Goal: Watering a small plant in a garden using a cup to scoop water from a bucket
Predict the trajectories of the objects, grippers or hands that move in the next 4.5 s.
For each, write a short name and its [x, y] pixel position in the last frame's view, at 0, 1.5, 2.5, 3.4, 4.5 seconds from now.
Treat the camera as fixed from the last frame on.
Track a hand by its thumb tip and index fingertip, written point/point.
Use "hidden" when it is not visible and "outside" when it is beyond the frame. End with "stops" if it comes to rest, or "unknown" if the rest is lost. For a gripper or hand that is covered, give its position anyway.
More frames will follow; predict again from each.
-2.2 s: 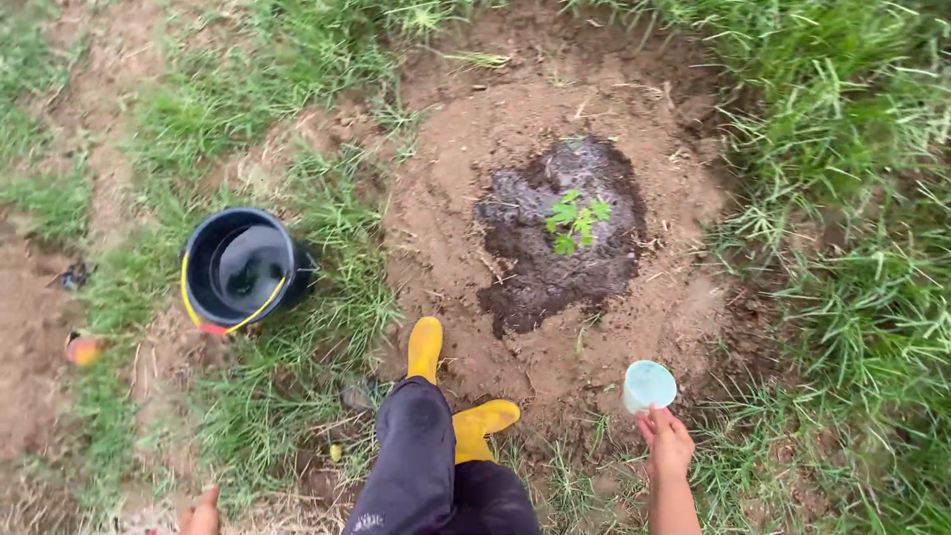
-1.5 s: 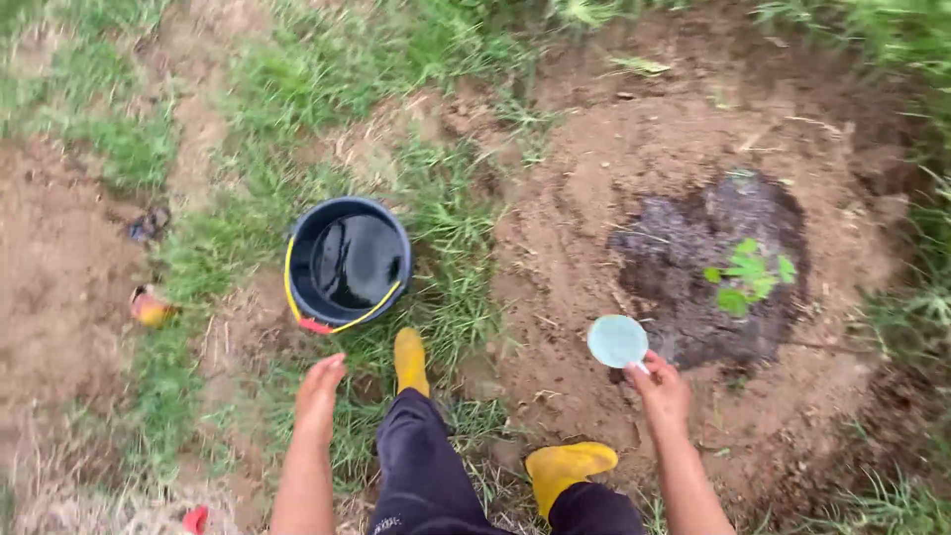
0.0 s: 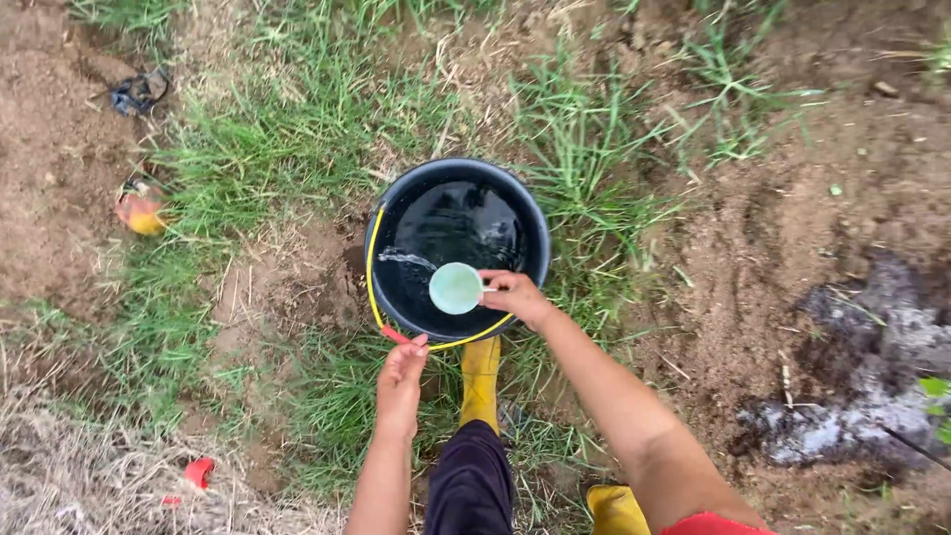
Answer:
pale green plastic cup: [456, 288] outside outside outside outside
left hand: [423, 349]/[426, 348] outside outside outside outside
right hand: [480, 298]/[489, 297] outside outside outside outside

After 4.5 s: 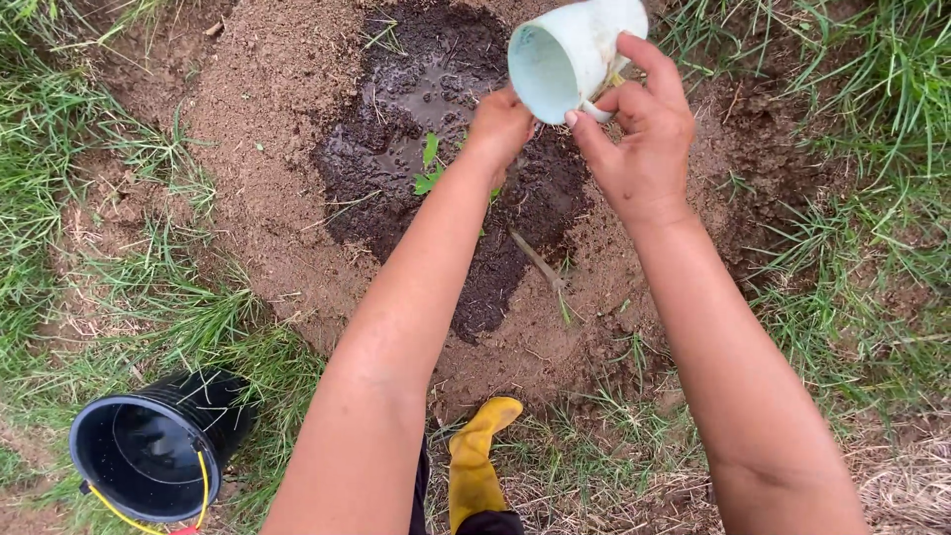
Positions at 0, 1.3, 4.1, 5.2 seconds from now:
pale green plastic cup: [574, 55] [516, 99] outside [156, 468]
left hand: [536, 106]/[544, 87] [488, 145]/[495, 131] unknown
right hand: [573, 114]/[598, 119] [529, 175]/[552, 179] outside [183, 514]/[182, 496]

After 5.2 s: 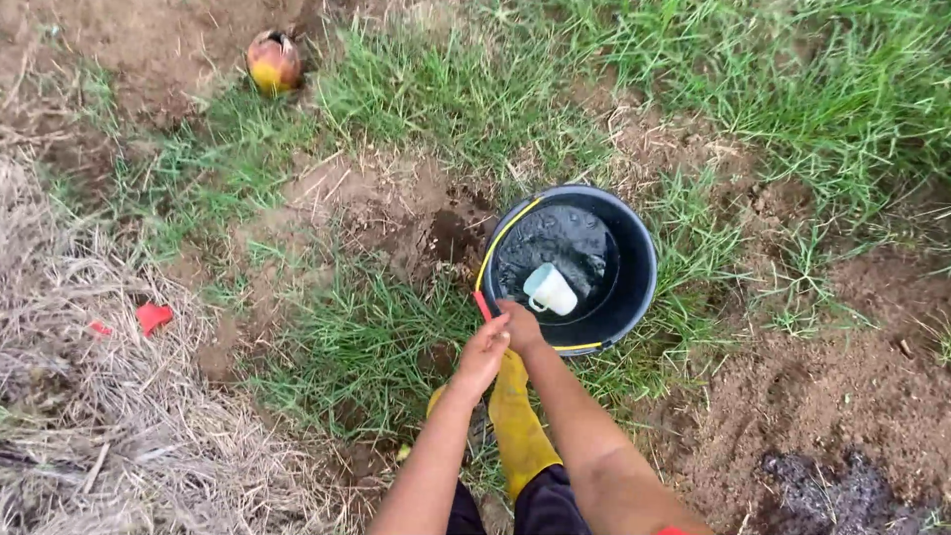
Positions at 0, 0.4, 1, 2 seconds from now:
black bucket with yellow handle: [569, 269] [572, 269] [574, 288] [567, 270]
left hand: [507, 337]/[508, 317] [488, 332]/[486, 317] [367, 378]/[370, 357] [308, 189]/[332, 172]
right hand: [496, 318]/[500, 300] [481, 327]/[486, 302] [577, 289]/[592, 287] [563, 281]/[578, 277]

